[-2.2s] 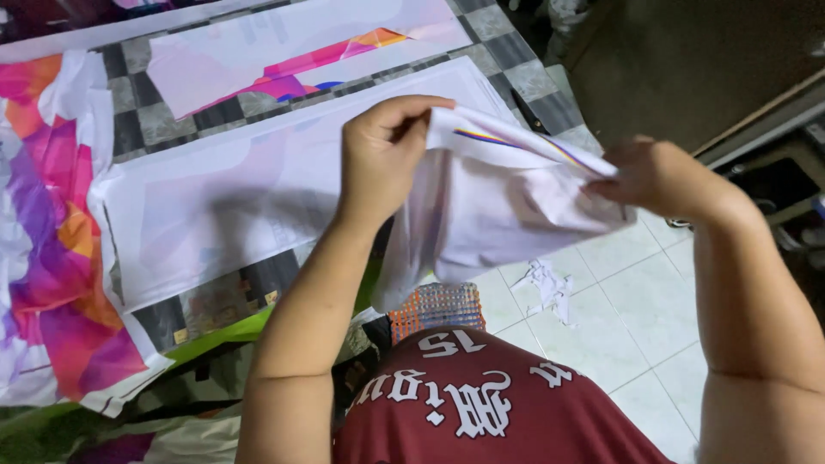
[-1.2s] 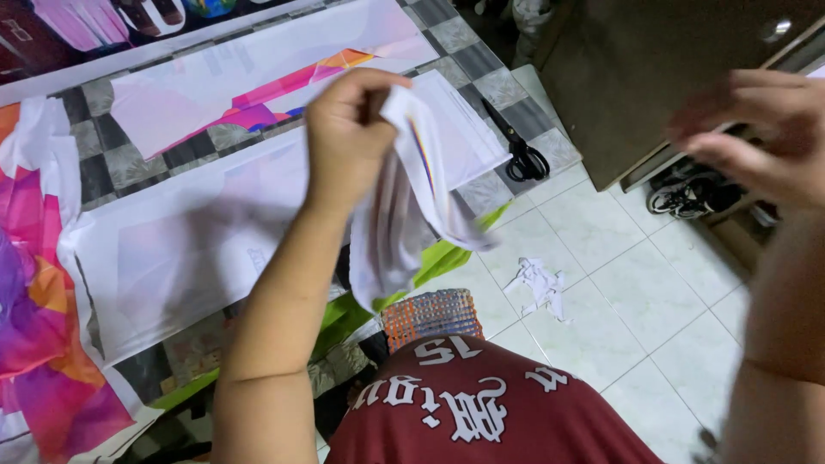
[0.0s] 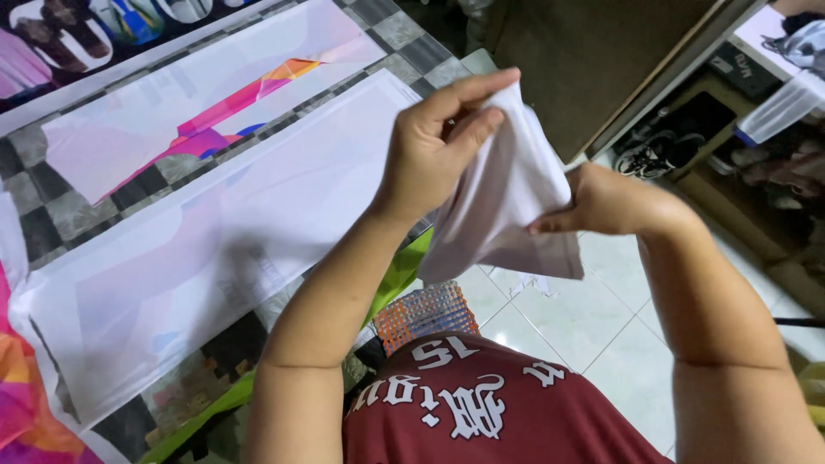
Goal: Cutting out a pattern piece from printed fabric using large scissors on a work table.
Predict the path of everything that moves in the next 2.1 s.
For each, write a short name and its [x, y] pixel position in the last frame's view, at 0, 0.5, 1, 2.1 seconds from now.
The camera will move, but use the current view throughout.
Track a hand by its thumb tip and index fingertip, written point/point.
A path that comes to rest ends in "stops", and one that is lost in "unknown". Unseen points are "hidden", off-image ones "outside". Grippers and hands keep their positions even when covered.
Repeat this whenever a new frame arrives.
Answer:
white printed fabric piece: [503, 200] [563, 160] [619, 144] [602, 160]
left hand: [499, 115]/[508, 74] [484, 41]/outside [525, 19]/outside [519, 20]/outside
right hand: [536, 232]/[558, 221] [753, 116]/[756, 104] outside [819, 123]/outside

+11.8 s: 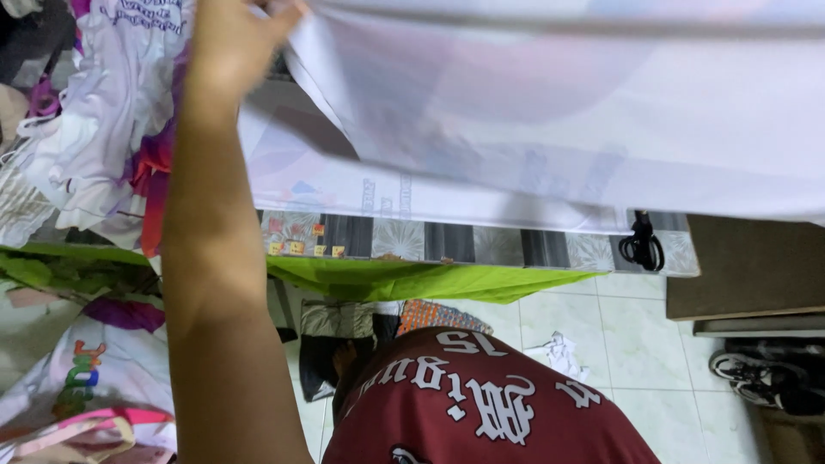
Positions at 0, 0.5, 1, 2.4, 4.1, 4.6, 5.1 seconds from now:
white printed fabric piece: [554, 103] [444, 115] [450, 168] [436, 178] [423, 136] [402, 112] [382, 110]
left hand: [299, 8]/[283, 11] [127, 16]/outside [226, 96]/[221, 92] [259, 110]/[265, 103] [262, 93]/[264, 88] [257, 100]/[260, 89] [261, 100]/[266, 96]

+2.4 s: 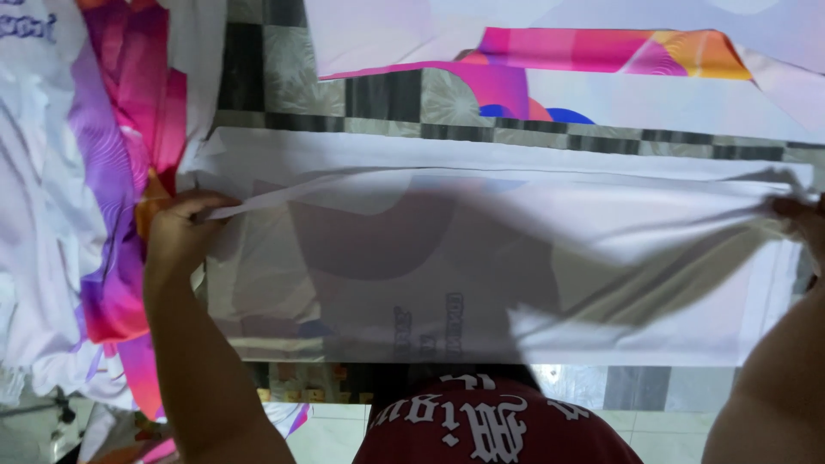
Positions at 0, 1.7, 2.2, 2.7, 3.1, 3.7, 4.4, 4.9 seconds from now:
white printed fabric piece: [496, 268] [483, 258] [451, 259] [417, 262] [401, 251] [402, 250] [446, 247] [473, 240]
left hand: [226, 218]/[232, 203] [225, 179]/[225, 169] [219, 196]/[220, 179] [224, 204]/[230, 198] [208, 184]/[215, 172] [204, 169]/[199, 153] [225, 172]/[212, 149] [384, 166]/[383, 160]

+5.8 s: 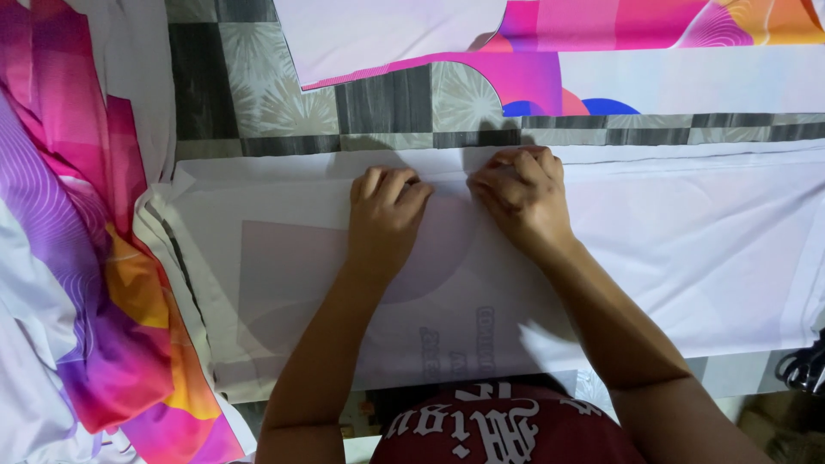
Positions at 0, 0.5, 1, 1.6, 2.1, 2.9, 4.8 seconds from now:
white printed fabric piece: [503, 277] [500, 278] [500, 275] [498, 271] [498, 270] [497, 267] [537, 268]
left hand: [425, 185]/[428, 190] [424, 184]/[425, 189] [421, 186]/[427, 185] [419, 186]/[420, 187] [420, 186]/[423, 191] [417, 184]/[419, 162] [226, 417]/[212, 425]

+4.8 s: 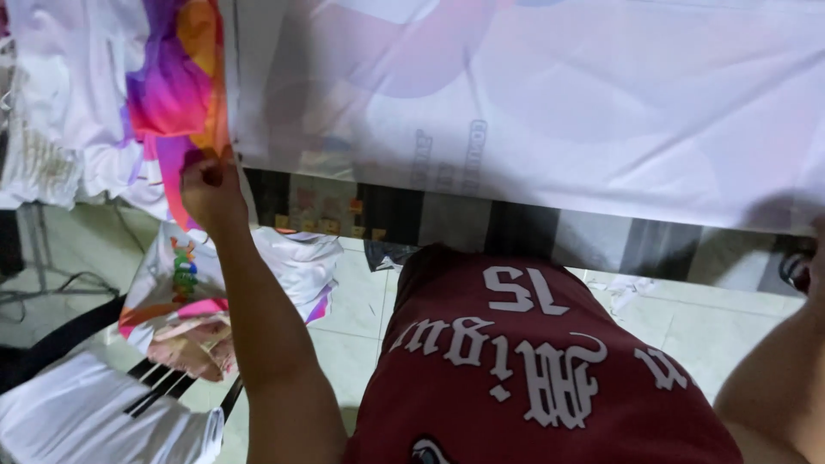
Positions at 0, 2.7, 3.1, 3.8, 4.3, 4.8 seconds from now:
left hand: [232, 163]/[220, 162] [242, 154]/[231, 145] [248, 154]/[230, 143] [254, 152]/[233, 140] [413, 180]/[410, 178] [403, 193]/[406, 180]

